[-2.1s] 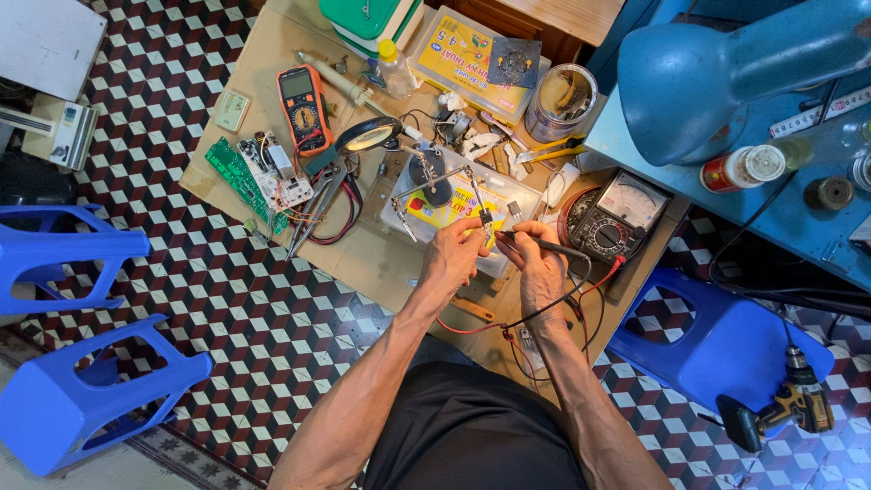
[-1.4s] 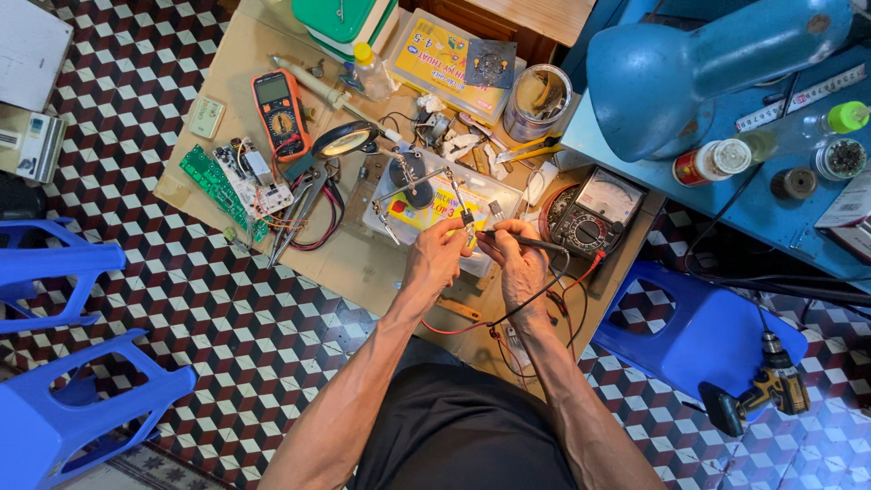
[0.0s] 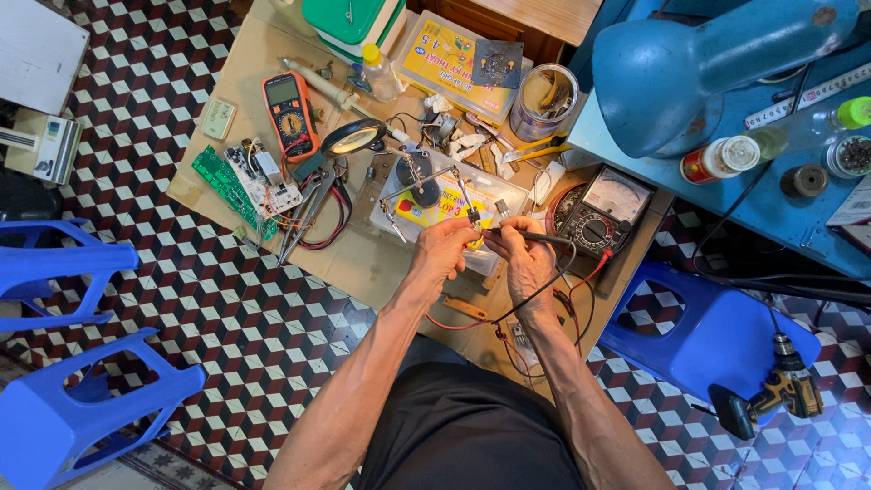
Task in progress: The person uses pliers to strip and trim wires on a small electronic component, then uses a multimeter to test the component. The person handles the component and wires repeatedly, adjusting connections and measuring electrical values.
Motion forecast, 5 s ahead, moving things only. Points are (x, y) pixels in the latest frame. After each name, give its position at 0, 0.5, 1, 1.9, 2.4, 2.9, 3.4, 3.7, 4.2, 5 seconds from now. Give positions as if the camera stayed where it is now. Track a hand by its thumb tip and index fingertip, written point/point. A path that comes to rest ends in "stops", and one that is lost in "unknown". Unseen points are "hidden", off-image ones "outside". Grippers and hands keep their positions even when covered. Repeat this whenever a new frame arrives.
red multimeter test probe: (455, 242) (455, 243) (456, 245) (458, 245) (457, 246) (463, 288) (499, 282) (486, 312) (555, 268) (531, 255)
black multimeter test probe: (529, 237) (529, 235) (528, 237) (527, 236) (527, 234) (523, 271) (515, 299) (499, 298) (449, 276) (459, 256)
left hand: (474, 231)/(474, 227) (474, 231)/(474, 227) (476, 233)/(476, 229) (475, 233)/(474, 228) (475, 234)/(474, 227) (471, 256)/(481, 261) (473, 275)/(483, 274) (463, 268)/(480, 270) (461, 240)/(472, 242) (474, 235)/(472, 222)
right hand: (510, 226)/(505, 225) (510, 225)/(505, 223) (506, 227)/(501, 227) (507, 225)/(500, 225) (509, 224)/(501, 224) (501, 265)/(501, 245) (497, 308)/(496, 272) (502, 337)/(495, 287) (544, 281)/(539, 250) (511, 241)/(506, 237)

